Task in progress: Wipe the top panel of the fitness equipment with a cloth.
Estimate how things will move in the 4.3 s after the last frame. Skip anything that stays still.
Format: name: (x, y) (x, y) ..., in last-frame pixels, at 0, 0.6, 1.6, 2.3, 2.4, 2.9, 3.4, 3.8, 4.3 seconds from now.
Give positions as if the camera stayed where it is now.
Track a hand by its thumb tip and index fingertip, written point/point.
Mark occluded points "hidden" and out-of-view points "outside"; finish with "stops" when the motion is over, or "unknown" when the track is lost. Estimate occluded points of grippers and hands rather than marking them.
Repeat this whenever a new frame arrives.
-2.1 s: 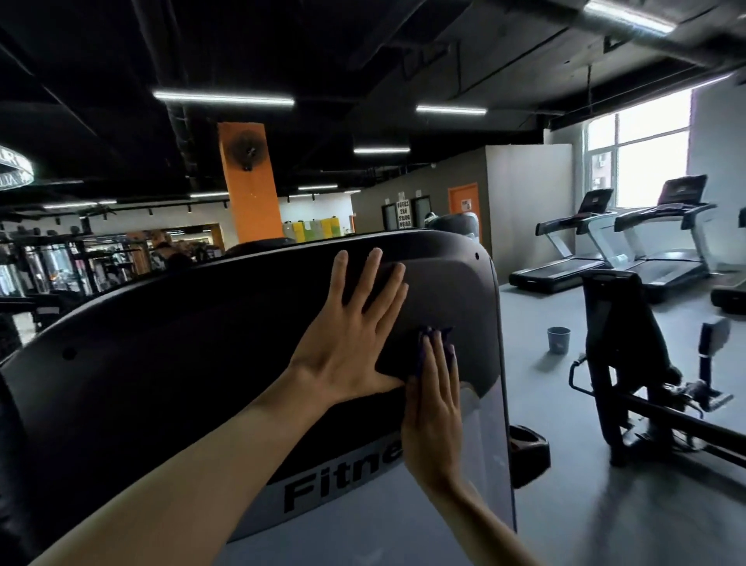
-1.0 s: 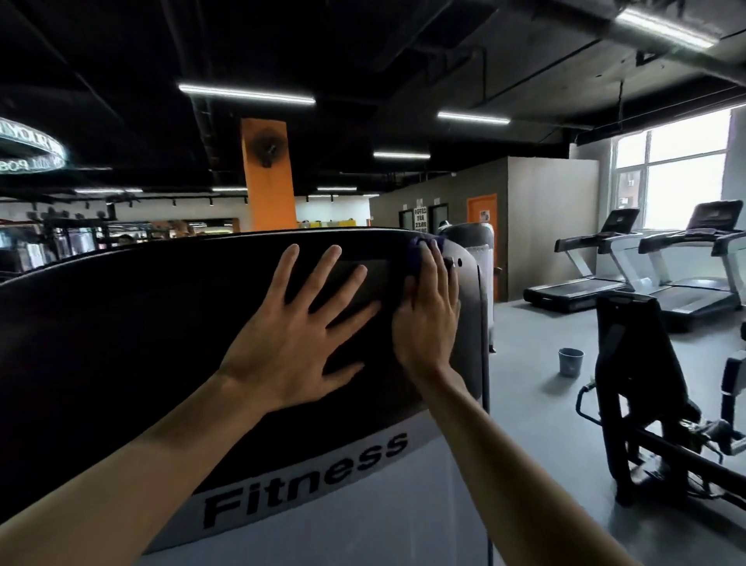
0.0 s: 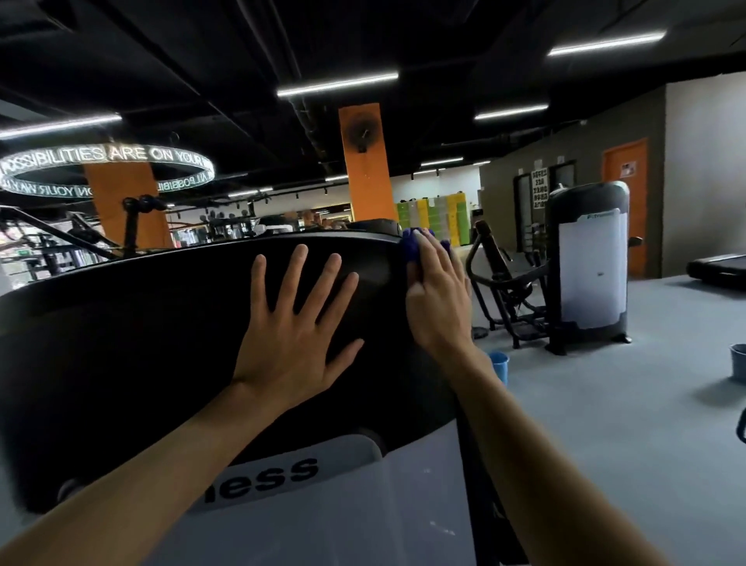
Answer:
blue cleaning cloth: (422, 246) (369, 364) (410, 398) (357, 413) (308, 430) (280, 442) (279, 449) (150, 462) (85, 467)
left hand: (358, 337)/(344, 269) (336, 379)/(337, 324) (341, 388)/(332, 335) (260, 497)/(253, 444) (268, 500)/(251, 443) (211, 524)/(207, 467) (158, 542)/(154, 486) (92, 558)/(80, 497) (67, 547)/(46, 490)
right hand: (412, 264)/(418, 226) (363, 406)/(355, 360) (390, 437)/(406, 390) (365, 476)/(340, 413) (326, 485)/(290, 431) (298, 489)/(260, 444) (293, 500)/(253, 447) (185, 516)/(127, 469) (99, 514)/(63, 472)

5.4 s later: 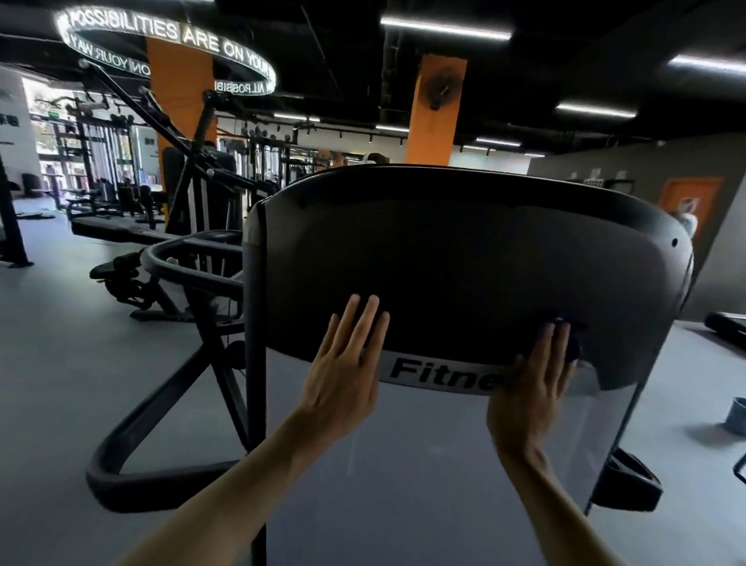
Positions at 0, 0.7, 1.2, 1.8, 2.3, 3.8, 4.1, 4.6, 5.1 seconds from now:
blue cleaning cloth: (561, 341) (564, 296) (654, 315) (674, 311) (646, 328) (342, 291) (326, 301) (325, 314) (291, 348)
left hand: (370, 360)/(378, 309) (524, 304)/(534, 254) (608, 293)/(618, 243) (621, 291)/(634, 236) (628, 292)/(638, 236) (231, 427)/(248, 379) (232, 381)/(252, 339) (252, 335)/(273, 319) (264, 326)/(282, 316)
right hand: (526, 360)/(557, 327) (537, 344)/(555, 287) (629, 333)/(653, 306) (658, 323)/(668, 300) (621, 359)/(645, 326) (349, 320)/(323, 281) (326, 325)/(312, 284) (317, 329)/(319, 301) (272, 346)/(294, 340)

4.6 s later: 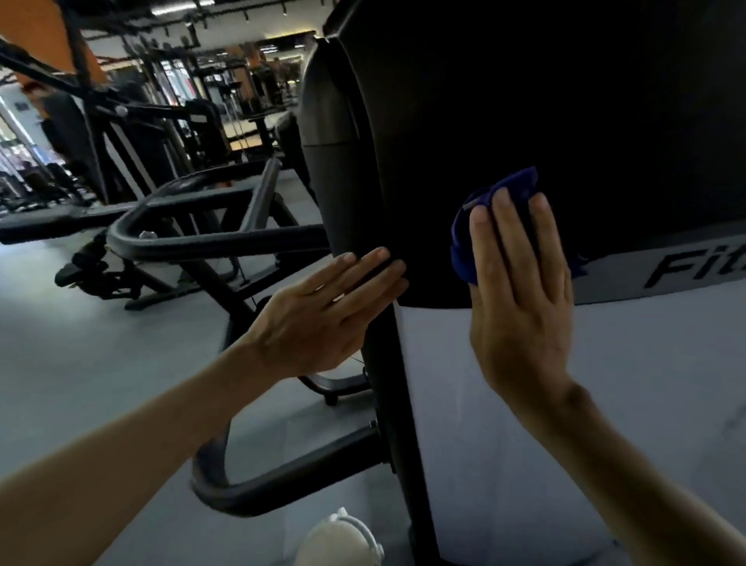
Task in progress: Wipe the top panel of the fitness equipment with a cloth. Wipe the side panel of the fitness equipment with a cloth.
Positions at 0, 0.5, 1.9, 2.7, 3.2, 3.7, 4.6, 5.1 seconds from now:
blue cleaning cloth: (505, 230) (447, 301) (465, 364) (522, 352) (551, 356) (587, 329) (429, 342) (496, 351)
left hand: (363, 299)/(396, 267) (383, 282)/(416, 257) (440, 327)/(506, 300) (481, 325)/(559, 298) (481, 330)/(560, 296) (487, 327)/(563, 302) (457, 300)/(534, 288) (466, 314)/(529, 284)
right hand: (485, 258)/(497, 209) (407, 306)/(453, 288) (429, 360)/(483, 363) (492, 349)/(558, 355) (518, 350)/(590, 352) (549, 318)/(627, 309) (391, 327)/(449, 331) (464, 349)/(521, 350)

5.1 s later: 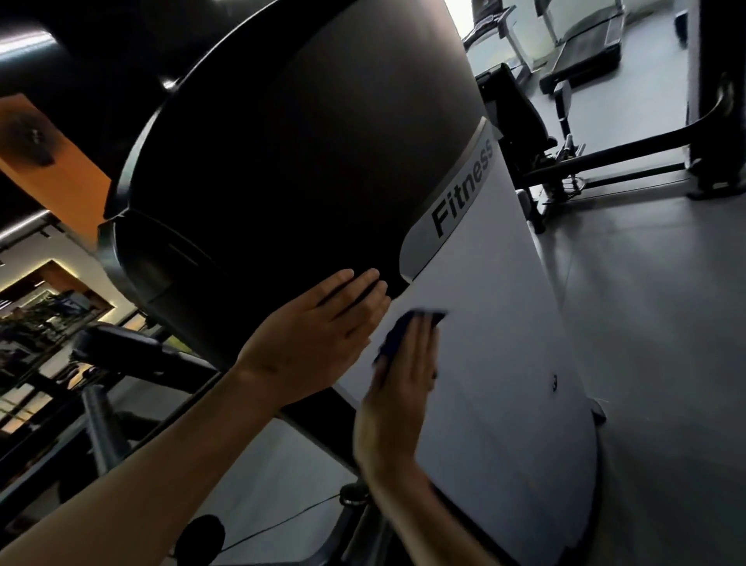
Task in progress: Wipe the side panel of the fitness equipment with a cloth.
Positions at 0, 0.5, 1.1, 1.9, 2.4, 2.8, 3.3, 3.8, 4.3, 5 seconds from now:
blue cleaning cloth: (408, 340) (425, 344) (399, 393) (477, 351) (429, 308) (443, 323) (450, 254) (485, 271) (482, 257) (494, 254)
left hand: (368, 330)/(386, 278) (380, 338)/(389, 281) (379, 341)/(389, 284) (381, 339)/(389, 281) (378, 341)/(385, 281) (376, 340)/(380, 280) (411, 254)/(426, 201) (460, 254)/(467, 203) (459, 254)/(464, 199) (458, 252)/(462, 199)
right hand: (389, 359)/(419, 325) (407, 366)/(437, 330) (385, 430)/(406, 381) (473, 380)/(489, 340) (420, 330)/(441, 287) (434, 336)/(451, 302) (440, 287)/(451, 233) (477, 294)/(492, 254) (476, 278)/(493, 244) (488, 276)/(504, 243)

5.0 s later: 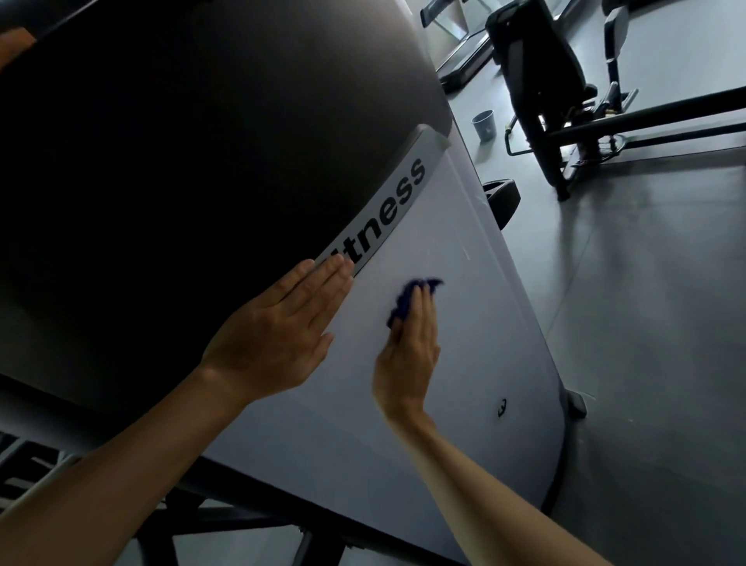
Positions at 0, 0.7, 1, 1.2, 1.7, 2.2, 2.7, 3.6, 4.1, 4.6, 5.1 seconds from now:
blue cleaning cloth: (411, 301) (412, 269) (447, 308) (426, 294) (331, 349) (402, 249) (349, 316) (424, 260) (386, 323) (376, 370) (349, 406)
left hand: (337, 323)/(345, 261) (338, 322)/(344, 261) (337, 323)/(344, 262) (337, 321)/(345, 263) (297, 327)/(336, 281) (301, 315)/(328, 266) (305, 316)/(329, 265) (309, 319)/(337, 270) (325, 344)/(333, 268) (332, 385)/(326, 274) (323, 391)/(325, 272)
right hand: (402, 326)/(424, 290) (403, 289)/(423, 252) (437, 316)/(451, 291) (418, 286)/(434, 266) (309, 379)/(336, 325) (399, 260)/(412, 232) (351, 334)/(364, 293) (414, 271)/(432, 239) (379, 334)/(383, 299) (370, 379)/(371, 359) (344, 414)/(328, 390)

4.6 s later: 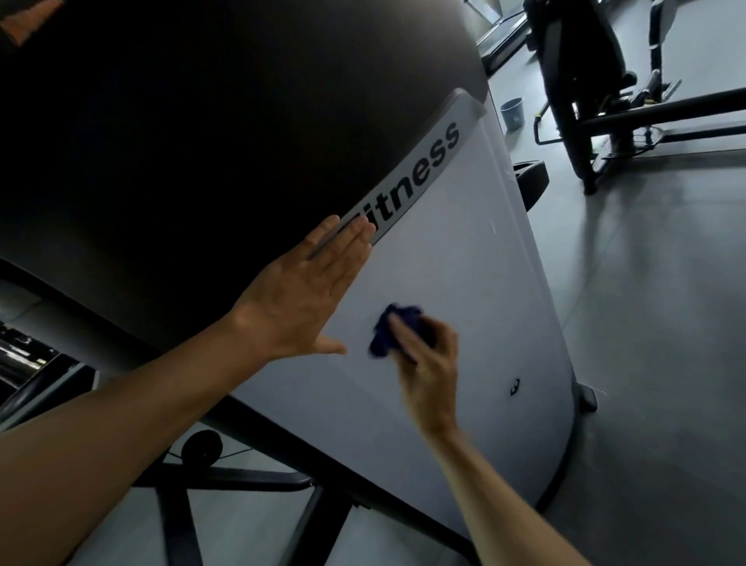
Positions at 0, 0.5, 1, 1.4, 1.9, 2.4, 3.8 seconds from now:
blue cleaning cloth: (397, 330) (371, 360) (394, 351) (453, 207) (452, 236) (434, 242) (457, 216)
left hand: (356, 338)/(359, 226) (347, 343)/(358, 224) (349, 345)/(358, 224) (350, 346)/(355, 220) (350, 345)/(351, 223) (377, 289)/(381, 230) (435, 182)/(445, 132)
right hand: (392, 339)/(394, 319) (365, 369)/(352, 342) (382, 371)/(386, 337) (442, 218)/(455, 186) (438, 251)/(462, 224) (425, 265)/(449, 219) (460, 219)/(459, 202)

